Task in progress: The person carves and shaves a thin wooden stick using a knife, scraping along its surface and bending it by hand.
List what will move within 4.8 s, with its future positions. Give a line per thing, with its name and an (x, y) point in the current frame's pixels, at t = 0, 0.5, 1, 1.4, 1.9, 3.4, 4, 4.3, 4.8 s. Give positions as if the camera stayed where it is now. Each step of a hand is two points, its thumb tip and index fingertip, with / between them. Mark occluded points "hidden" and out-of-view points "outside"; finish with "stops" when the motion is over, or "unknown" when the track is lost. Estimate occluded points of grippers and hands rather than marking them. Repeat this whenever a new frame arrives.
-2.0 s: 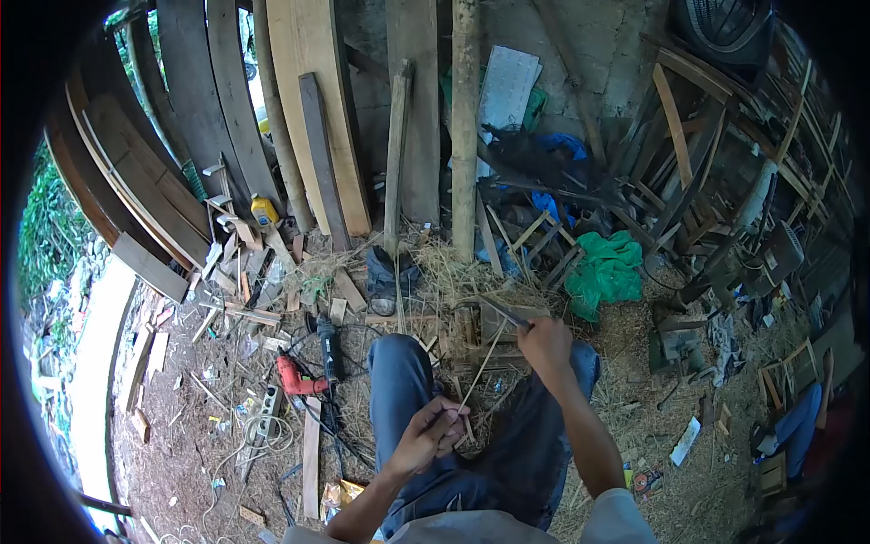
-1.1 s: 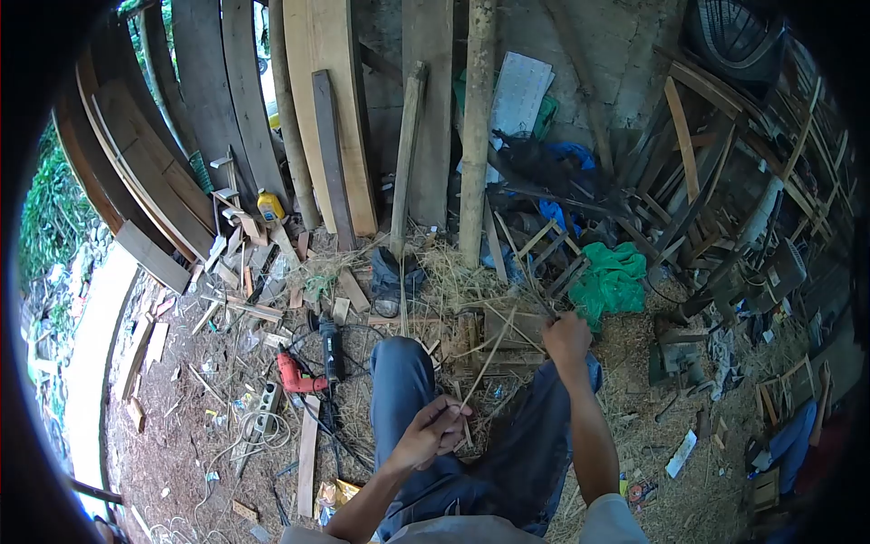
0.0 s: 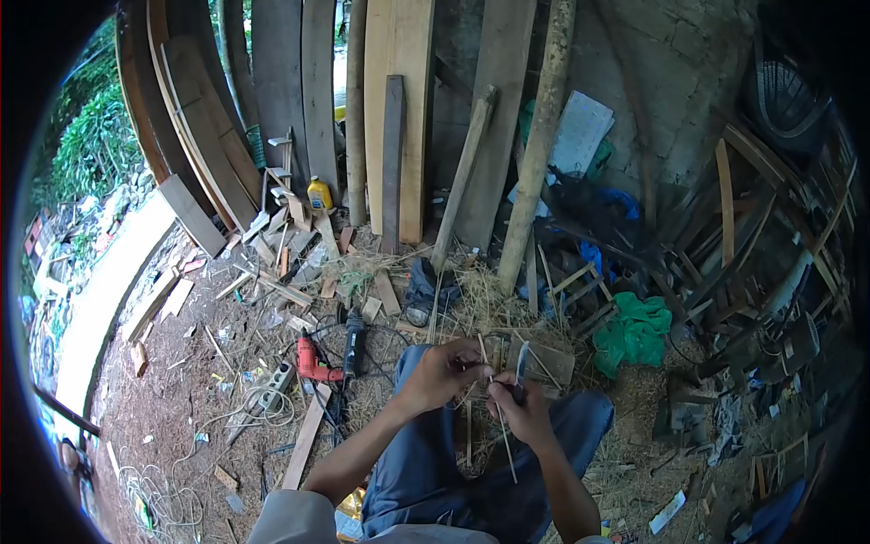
knife with dark handle: (521, 373) (523, 359) (541, 388) (593, 355) (534, 381) (533, 365) (554, 345) (519, 369) (502, 360)
thin wooden stick: (498, 407) (487, 391) (493, 406) (498, 399) (553, 364) (527, 355) (537, 372) (525, 360) (511, 351)
left hand: (485, 370)/(482, 351) (439, 312)/(440, 311) (488, 375)/(489, 358) (519, 373)/(528, 364) (528, 396)/(538, 387) (517, 373)/(522, 380) (519, 390)/(519, 393) (505, 380)/(506, 376) (498, 365)/(500, 364)
right hand: (493, 386)/(487, 392) (484, 372)/(474, 384) (497, 389)/(486, 394) (562, 355)/(551, 350) (547, 363)/(551, 370) (554, 357)/(556, 358) (560, 354)/(563, 355) (543, 357)/(548, 362) (529, 349)/(532, 350)

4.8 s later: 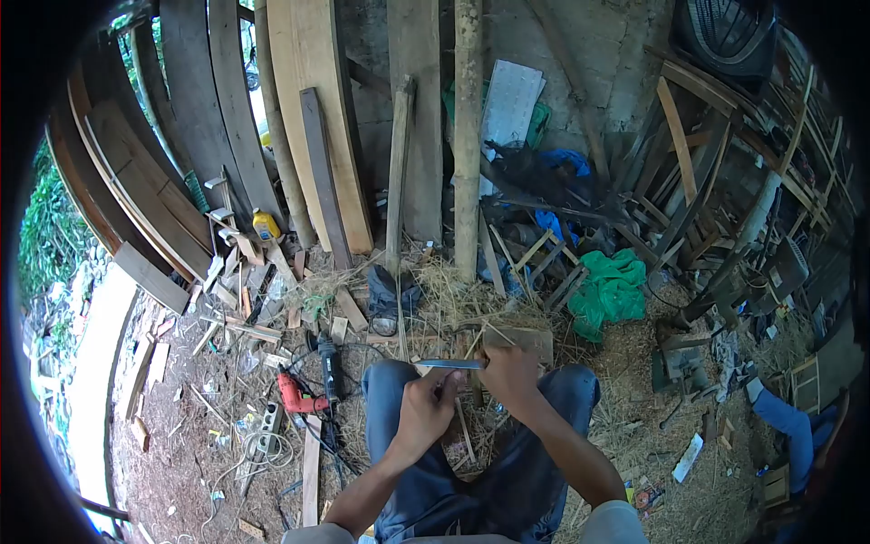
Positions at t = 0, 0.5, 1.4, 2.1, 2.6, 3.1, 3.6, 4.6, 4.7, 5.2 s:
knife with dark handle: (465, 364) (525, 322) (540, 309) (501, 336) (548, 328) (491, 354) (466, 362) (528, 334) (462, 368) (480, 356)
thin wooden stick: (466, 359) (466, 360) (484, 356) (478, 363) (491, 372) (486, 365) (494, 354) (483, 370) (483, 360) (478, 357)
left hand: (455, 377)/(458, 375) (452, 385)/(452, 382) (440, 393)/(443, 393) (437, 389)/(439, 389) (445, 397)/(448, 394) (444, 388)/(447, 389) (448, 382)/(451, 387) (447, 389)/(451, 390) (444, 382)/(448, 385) (439, 386)/(443, 391)
right hand: (491, 347)/(494, 346) (495, 339)/(491, 348) (539, 328)/(527, 338) (504, 366)/(502, 370) (521, 358)/(517, 372) (500, 375)/(501, 378) (489, 384)/(487, 385) (514, 359)/(511, 367) (466, 386)/(469, 392) (492, 374)/(492, 376)

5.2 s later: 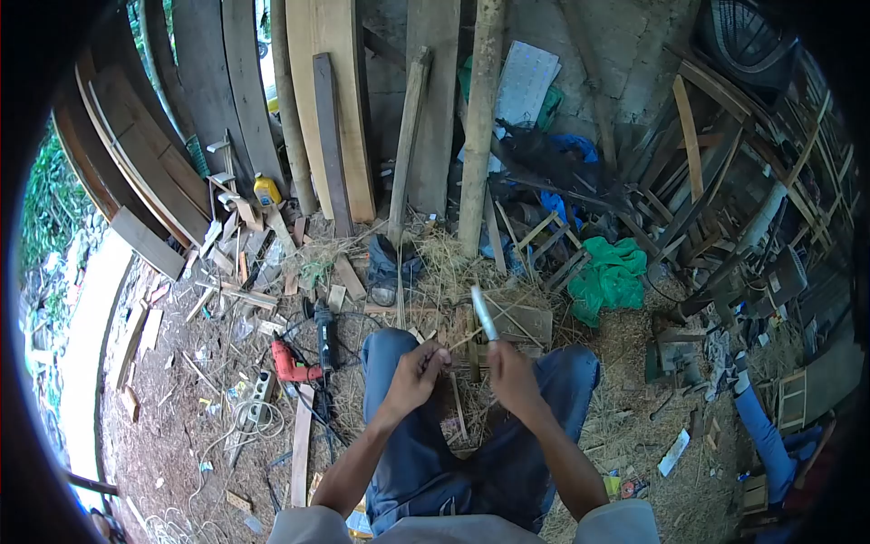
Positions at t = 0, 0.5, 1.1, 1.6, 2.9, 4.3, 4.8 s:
knife with dark handle: (488, 326) (499, 316) (483, 328) (476, 331) (478, 323) (517, 339) (507, 350)
thin wooden stick: (487, 326) (500, 333) (496, 329) (495, 325) (499, 320) (466, 346) (473, 330)
left hand: (446, 355)/(449, 360) (457, 353)/(461, 359) (458, 359)/(456, 355) (452, 354)/(449, 351) (455, 354)/(454, 360) (425, 324)/(448, 328) (459, 356)/(467, 362)
right hand: (499, 345)/(498, 348) (497, 345)/(496, 351) (488, 350)/(489, 357) (482, 352)/(484, 356) (481, 349)/(481, 356) (502, 343)/(502, 337) (501, 348)/(505, 338)

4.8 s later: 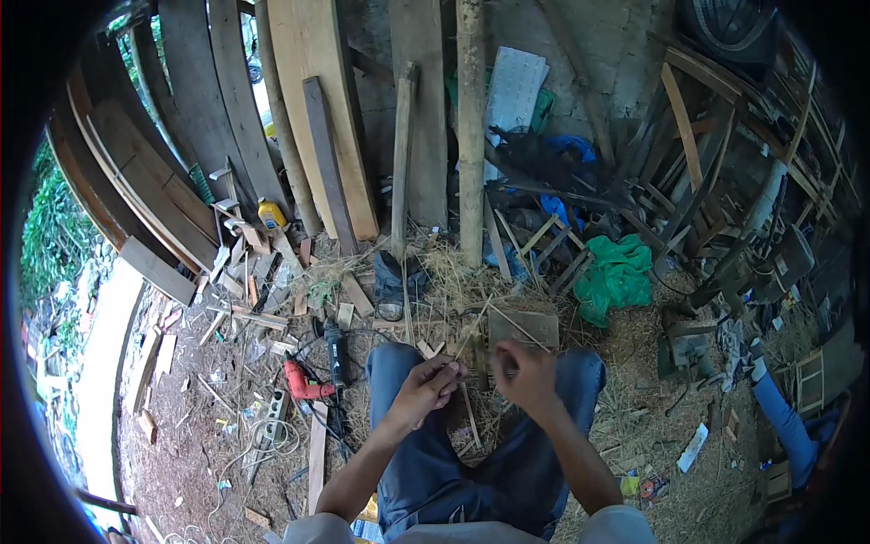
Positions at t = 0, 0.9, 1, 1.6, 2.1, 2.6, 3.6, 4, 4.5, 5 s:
knife with dark handle: (503, 358) (505, 341) (525, 331) (519, 319) (542, 315) (544, 315) (471, 354) (473, 362) (506, 358) (550, 325)
thin wooden stick: (468, 340) (486, 343) (477, 334) (493, 350) (498, 359) (492, 356) (474, 337) (484, 345) (485, 342) (485, 349)
left hand: (455, 367)/(463, 372) (471, 381)/(478, 377) (467, 377)/(475, 372) (479, 389)/(484, 383) (477, 405)/(484, 406) (468, 401)/(476, 409) (463, 373)/(469, 381) (472, 382)/(476, 385) (468, 386)/(472, 382) (467, 393)/(473, 398)
right hand: (497, 356)/(500, 346) (508, 339)/(509, 350) (523, 337)/(523, 346) (522, 322)/(525, 327) (541, 318)/(548, 328) (534, 318)/(542, 326) (479, 355)/(485, 359) (480, 360)/(486, 362) (485, 365)/(484, 356) (547, 322)/(549, 311)

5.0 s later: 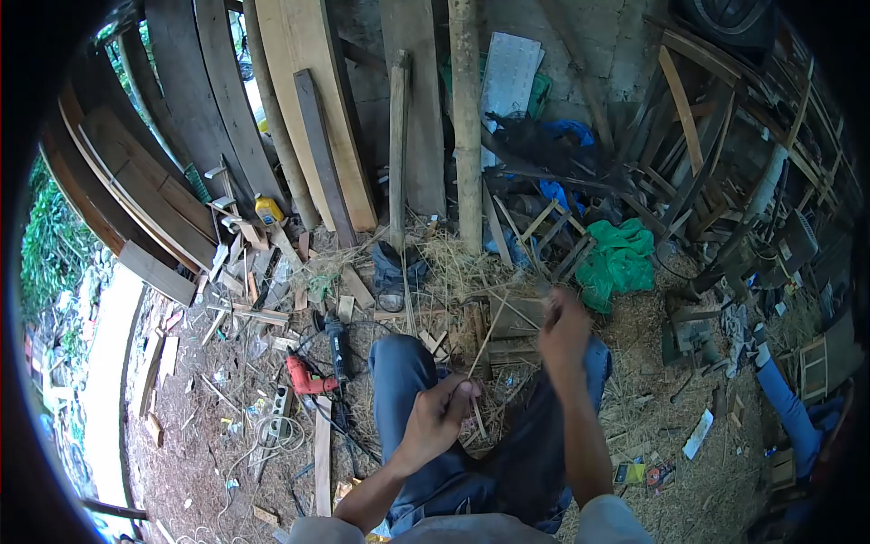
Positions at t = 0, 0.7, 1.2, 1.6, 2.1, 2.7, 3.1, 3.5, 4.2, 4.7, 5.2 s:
knife with dark handle: (553, 313) (484, 357) (544, 306) (530, 329) (511, 355) (511, 350) (495, 352) (487, 355) (477, 369) (527, 322) (599, 297)
thin wooden stick: (487, 340) (488, 357) (489, 346) (490, 347) (469, 354) (488, 328) (502, 333) (507, 332) (501, 319) (502, 327) (481, 324)
left hand: (469, 386)/(475, 390) (476, 390)/(483, 358) (470, 391)/(479, 362) (479, 391)/(483, 365) (475, 362)/(478, 356) (460, 389)/(472, 379) (474, 394)/(482, 386) (478, 397)/(487, 388) (476, 383)/(487, 381) (472, 385)/(479, 382) (417, 349)/(415, 346)
right hand: (549, 310)/(552, 298) (501, 349)/(503, 346) (526, 323)/(529, 336) (498, 350)/(496, 348) (494, 357)/(490, 348) (519, 333)/(517, 323) (510, 331)/(519, 345) (508, 328)/(515, 343) (495, 347)/(507, 359) (509, 327)/(502, 328) (554, 303)/(548, 300)

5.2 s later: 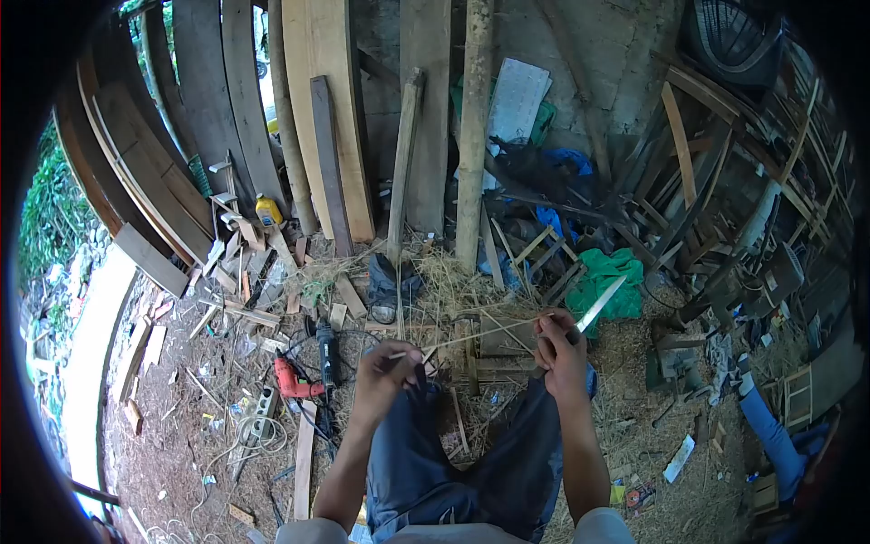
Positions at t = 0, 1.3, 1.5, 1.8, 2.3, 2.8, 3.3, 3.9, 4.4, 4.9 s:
knife with dark handle: (590, 316) (518, 328) (515, 326) (524, 314) (511, 333) (500, 327) (500, 351) (500, 349) (498, 336) (492, 332)
thin wooden stick: (478, 335) (447, 314) (452, 307) (473, 317) (487, 332) (494, 327) stops
left hand: (417, 355)/(415, 352) (425, 297)/(424, 294) (434, 292)/(433, 289) (465, 298)/(461, 296) (492, 311)/(490, 307) (497, 313)/(496, 311) (498, 312)/(497, 309) (495, 315)/(497, 310) (490, 304)/(488, 304) (492, 306)/(489, 307)
right hand: (548, 319)/(542, 317) (494, 344)/(493, 347) (500, 342)/(502, 341) (517, 326)/(516, 324) (509, 342)/(512, 347) (499, 339)/(505, 339) (501, 367)/(504, 365) (500, 361)/(504, 362) (499, 345)/(502, 349) (495, 347)/(498, 346)

